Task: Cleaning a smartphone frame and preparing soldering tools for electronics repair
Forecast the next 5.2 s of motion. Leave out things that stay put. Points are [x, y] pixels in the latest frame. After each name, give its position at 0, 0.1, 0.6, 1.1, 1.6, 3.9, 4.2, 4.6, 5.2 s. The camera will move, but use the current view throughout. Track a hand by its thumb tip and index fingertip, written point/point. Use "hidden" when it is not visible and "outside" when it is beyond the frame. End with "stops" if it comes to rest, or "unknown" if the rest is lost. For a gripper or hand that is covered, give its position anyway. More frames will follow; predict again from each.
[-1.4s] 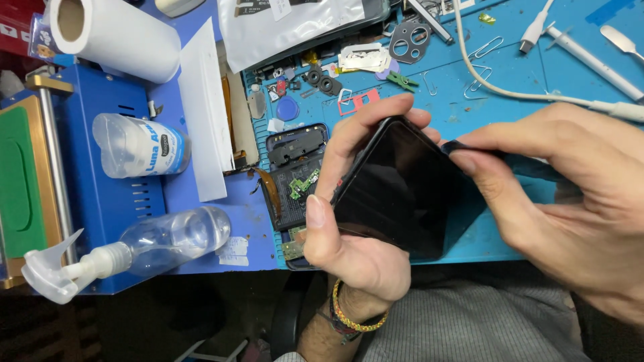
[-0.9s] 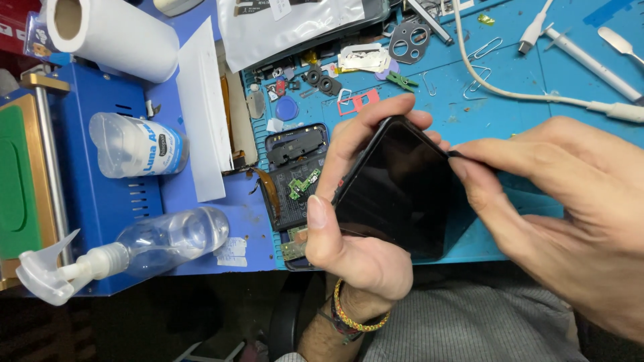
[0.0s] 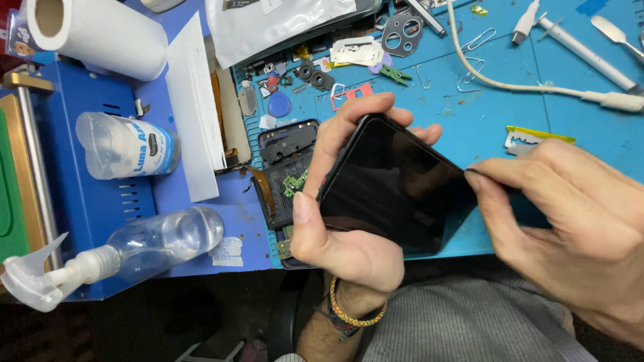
black smartphone: [394, 185] [394, 186] [391, 186] [388, 182] [422, 193] [432, 202] stops
small black cleaning pad: [481, 176] [487, 181] [479, 177] [476, 146] [635, 196] hidden hidden hidden hidden
left hand: [301, 193]/[387, 110] [303, 193]/[387, 109] [301, 193]/[382, 109] [283, 186]/[353, 104] [343, 165]/[313, 121] [411, 209]/[415, 203] [468, 230]/[469, 221] [453, 212]/[455, 207] [445, 197]/[446, 191]
right hand: [480, 159]/[476, 167] [488, 167]/[484, 172] [480, 157]/[477, 172] [468, 129]/[472, 136] [570, 168]/[581, 184] unknown

